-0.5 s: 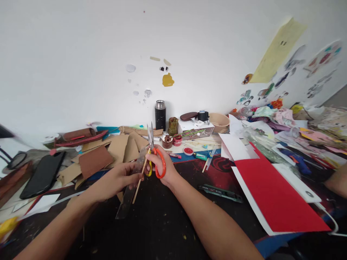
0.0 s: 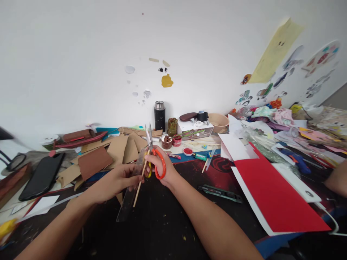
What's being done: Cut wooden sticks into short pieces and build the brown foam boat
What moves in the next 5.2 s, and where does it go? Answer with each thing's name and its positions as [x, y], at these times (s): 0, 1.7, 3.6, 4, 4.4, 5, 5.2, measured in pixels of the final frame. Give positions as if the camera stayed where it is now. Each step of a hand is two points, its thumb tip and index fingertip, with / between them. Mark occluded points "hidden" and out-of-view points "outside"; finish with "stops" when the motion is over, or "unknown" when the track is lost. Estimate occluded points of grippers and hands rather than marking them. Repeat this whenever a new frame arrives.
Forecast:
scissors with red and yellow handles: [153, 153] [128, 189] [125, 196] stops
thin wooden stick: [142, 179] [102, 153] [136, 178] [137, 168] [140, 160] [131, 154] [129, 156]
clear plastic ruler: [132, 188] [90, 162] [126, 186] [130, 169] [136, 157] [126, 151] [125, 151]
left hand: [147, 179]/[145, 181] [103, 153]/[108, 149] [141, 177]/[140, 180] [138, 179]/[142, 174] [129, 170]/[134, 158] [132, 153]/[133, 158] [129, 150]/[132, 150]
right hand: [142, 155]/[147, 151] [126, 196]/[127, 183] [141, 154]/[145, 162] [150, 146]/[152, 155] [156, 142]/[157, 149] [153, 145]/[155, 152] [150, 147]/[152, 154]

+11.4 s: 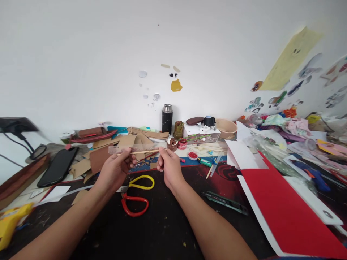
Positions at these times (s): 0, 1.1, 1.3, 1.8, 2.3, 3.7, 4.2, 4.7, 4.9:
thin wooden stick: [138, 152] [140, 150] [140, 150] [138, 152] [138, 152] [139, 154] [139, 156] [139, 158] [138, 162]
clear plastic ruler: [136, 147] [138, 146] [138, 146] [135, 147] [136, 148] [134, 150] [136, 152] [137, 154] [133, 160]
left hand: [133, 148]/[133, 150] [126, 143]/[128, 146] [125, 144]/[128, 146] [135, 149]/[134, 150] [134, 147]/[134, 150] unknown
right hand: [159, 145]/[161, 158] [160, 144]/[163, 157] [160, 144]/[163, 157] [158, 145]/[161, 159] [159, 145]/[162, 158] [159, 146]/[162, 157] [157, 146]/[163, 159] [155, 147]/[160, 160] [152, 149]/[157, 162]

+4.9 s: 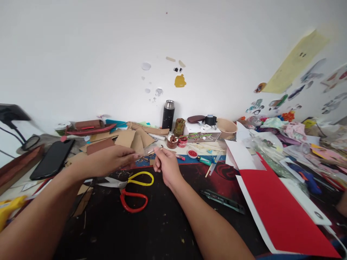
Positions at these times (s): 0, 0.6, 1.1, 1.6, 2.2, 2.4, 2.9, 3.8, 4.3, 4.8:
thin wooden stick: [139, 158] [140, 162] [143, 148] [144, 152] [138, 157] [138, 156] [137, 157] stops
clear plastic ruler: [134, 157] [126, 170] [140, 150] [140, 154] [133, 159] stops
left hand: [142, 160]/[134, 167] [146, 165]/[141, 168] [146, 140]/[144, 142] [146, 140]/[145, 140] [136, 131]/[135, 131] [135, 132]/[136, 130] [132, 130]/[134, 127] [130, 132]/[135, 127] stops
right hand: [154, 146]/[159, 159] [151, 149]/[148, 157] [145, 152]/[144, 163] [141, 156]/[145, 166] [135, 162]/[141, 172] [135, 163]/[141, 172] [135, 163]/[140, 173] [134, 164]/[140, 174] stops

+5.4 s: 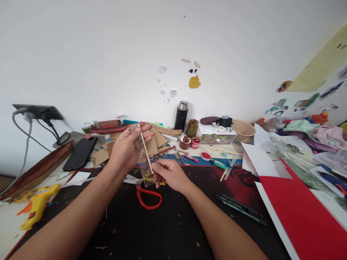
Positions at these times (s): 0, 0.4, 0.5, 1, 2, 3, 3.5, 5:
thin wooden stick: [146, 151] [145, 150] [146, 150] [148, 152] [156, 159] [156, 160] stops
clear plastic ruler: [142, 155] [142, 155] [142, 155] [144, 156] [151, 163] [152, 165] [153, 166] [155, 166]
left hand: [142, 127]/[143, 125] [141, 127]/[143, 125] [142, 127]/[143, 125] [147, 129]/[148, 127] [163, 138]/[161, 136] [158, 140]/[160, 137] [157, 141]/[159, 137] [157, 141]/[157, 138]
right hand: [149, 164]/[151, 173] [149, 164]/[151, 173] [148, 165]/[151, 173] [149, 163]/[152, 170] [152, 161]/[155, 167] stops

